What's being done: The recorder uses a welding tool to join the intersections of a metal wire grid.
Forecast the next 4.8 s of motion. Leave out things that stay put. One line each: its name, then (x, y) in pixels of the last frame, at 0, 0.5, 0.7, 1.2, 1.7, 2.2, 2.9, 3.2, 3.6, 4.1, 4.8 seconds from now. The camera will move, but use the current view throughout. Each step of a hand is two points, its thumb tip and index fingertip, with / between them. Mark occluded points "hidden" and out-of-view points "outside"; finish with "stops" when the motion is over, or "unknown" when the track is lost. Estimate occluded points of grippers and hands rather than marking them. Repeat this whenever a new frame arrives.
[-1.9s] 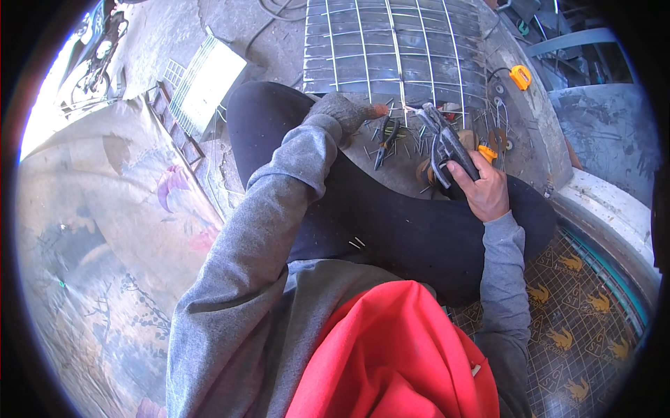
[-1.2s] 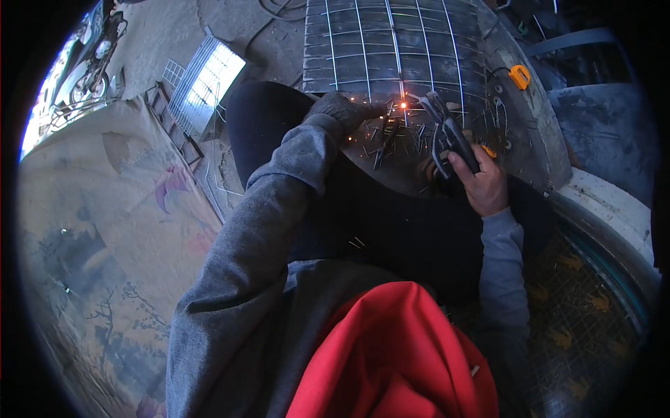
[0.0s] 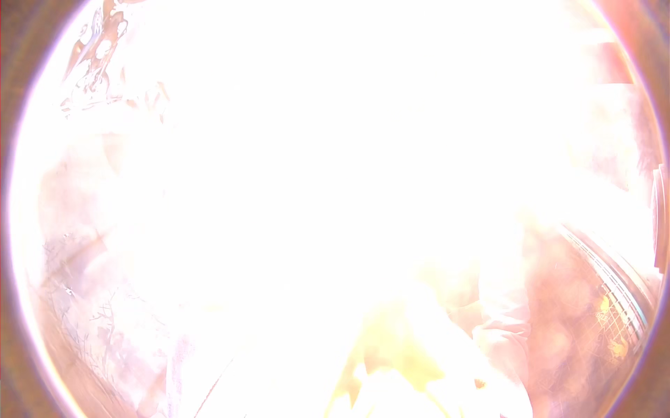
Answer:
metal wire grid: (397, 43) (397, 43) (397, 43) (396, 39) (394, 36) (404, 34) (398, 45) (393, 49) (400, 52) (388, 57) (389, 58)
black welding electrode holder: (447, 130) (448, 129) (448, 130) (480, 114) (511, 99) (552, 103) (546, 105) (552, 104) (552, 110) (547, 103) (541, 103)
left hand: (371, 122)/(354, 103) (386, 117)/(351, 114) (391, 114)/(357, 116) (366, 138)/(345, 113) (372, 131)/(347, 115) (373, 140)/(361, 135) (333, 49)/(341, 28) (343, 80)/(339, 56) (322, 70)/(320, 49) (287, 58)/(285, 49) (285, 93)/(298, 30)
right hand: (450, 156)/(458, 144) (451, 155)/(457, 145) (450, 156)/(458, 148) (450, 153)/(456, 144) (502, 116)/(493, 124) (543, 111)/(527, 117) (541, 112)/(522, 119) (544, 113)/(525, 117) (546, 118)/(528, 123) (541, 112)/(525, 119) (535, 111)/(520, 118)

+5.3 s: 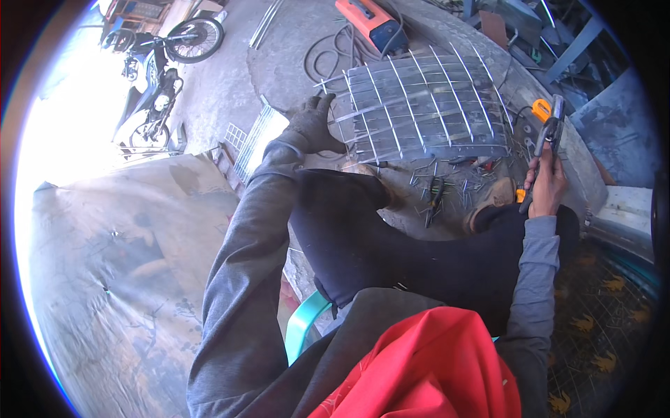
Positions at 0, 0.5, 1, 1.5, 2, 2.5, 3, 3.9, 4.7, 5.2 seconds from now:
metal wire grid: (412, 103) (423, 109) (426, 115) stops
black welding electrode holder: (551, 132) (523, 134) (476, 153) (468, 151) (463, 153) stops
left hand: (342, 150)/(331, 95) (421, 197)/(365, 158) (426, 198)/(377, 157) (424, 198)/(379, 160) (426, 197)/(378, 159) (426, 198)/(378, 159) (426, 196)/(408, 156) stops
right hand: (545, 143)/(536, 154) (518, 148)/(516, 161) (476, 172)/(481, 179) (468, 171)/(476, 173) (466, 173)/(471, 170) stops

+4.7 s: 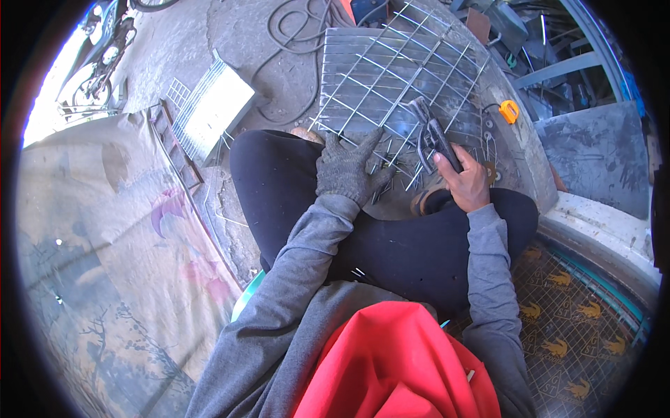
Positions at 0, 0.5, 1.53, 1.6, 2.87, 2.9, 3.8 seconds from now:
left hand: (391, 173)/(379, 131) (391, 174)/(379, 132) (390, 176)/(380, 131) (392, 176)/(381, 132) (392, 174)/(379, 133) (391, 174)/(379, 133) (390, 171)/(359, 121)

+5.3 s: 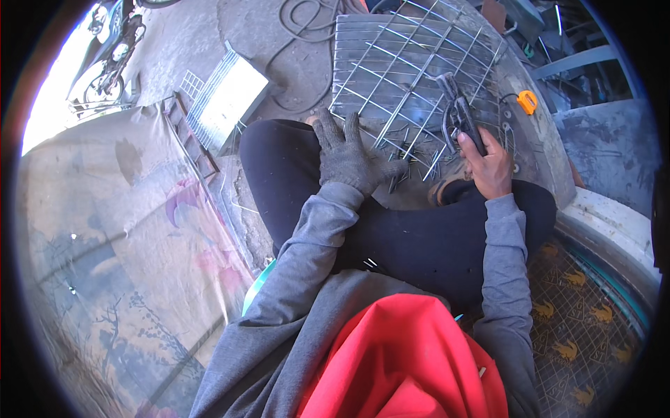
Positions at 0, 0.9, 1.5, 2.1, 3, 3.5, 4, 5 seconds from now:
black welding electrode holder: (461, 113) (465, 112) (462, 112) (459, 116) (464, 119) (459, 121) (447, 147) (442, 151)
left hand: (401, 168)/(350, 113) (397, 159)/(327, 119) (394, 161)/(337, 119) (409, 162)/(351, 117) (423, 156)/(359, 122) stops
right hand: (460, 135)/(462, 133) (464, 135)/(464, 133) (463, 135)/(463, 132) (460, 138)/(461, 137) (465, 143)/(466, 140) (460, 145)/(463, 144) (453, 170)/(457, 159) (449, 172)/(453, 162)

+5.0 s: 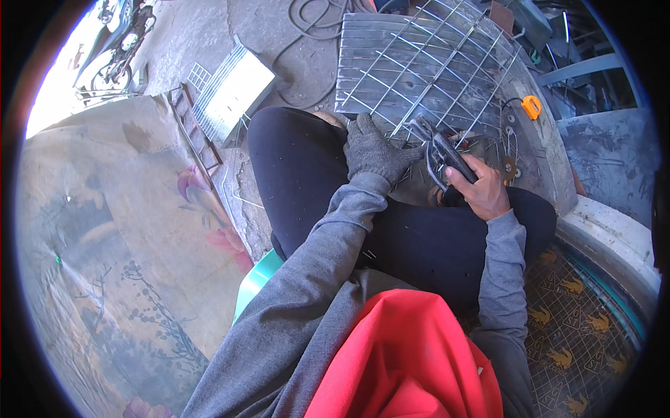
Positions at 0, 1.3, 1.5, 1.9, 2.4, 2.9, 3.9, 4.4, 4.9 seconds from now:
metal wire grid: (435, 78) (435, 78) (435, 78) (435, 78) (435, 78) (435, 78) (426, 73) (446, 68) outside
black welding electrode holder: (443, 149) (441, 142) (439, 142) (451, 135) (464, 128) (477, 121) (545, 120) (549, 124) (559, 129)
left hand: (424, 152)/(365, 116) (419, 147)/(361, 112) (420, 146)/(360, 111) (416, 146)/(359, 111) (421, 148)/(375, 110) (419, 151)/(361, 114) (362, 79)/(344, 65) (365, 44)/(374, 62) (392, 36)/(374, 26)

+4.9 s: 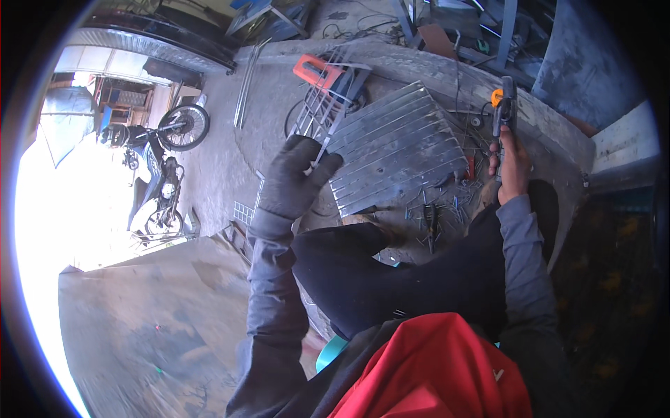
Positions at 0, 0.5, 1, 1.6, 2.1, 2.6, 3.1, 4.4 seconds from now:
metal wire grid: (327, 104) (372, 121) (373, 131) (382, 155) (383, 157) (384, 157) (381, 156) (373, 160)
black welding electrode holder: (507, 113) (529, 122) (531, 122) (532, 127) (520, 123) (517, 121) (525, 125) (518, 121)
left hand: (330, 159)/(319, 156) (395, 200)/(384, 177) (420, 182)/(395, 152) (381, 202)/(376, 206) (407, 208)/(414, 209) (403, 206)/(413, 210) (422, 215)/(413, 202) (396, 206)/(400, 208)
right hand: (504, 127)/(495, 133) (526, 128)/(516, 133) (527, 129)/(519, 131) (531, 131)/(521, 130) (516, 128)/(508, 131) (514, 128)/(506, 130) (523, 131)/(514, 133) (515, 127)/(508, 129)

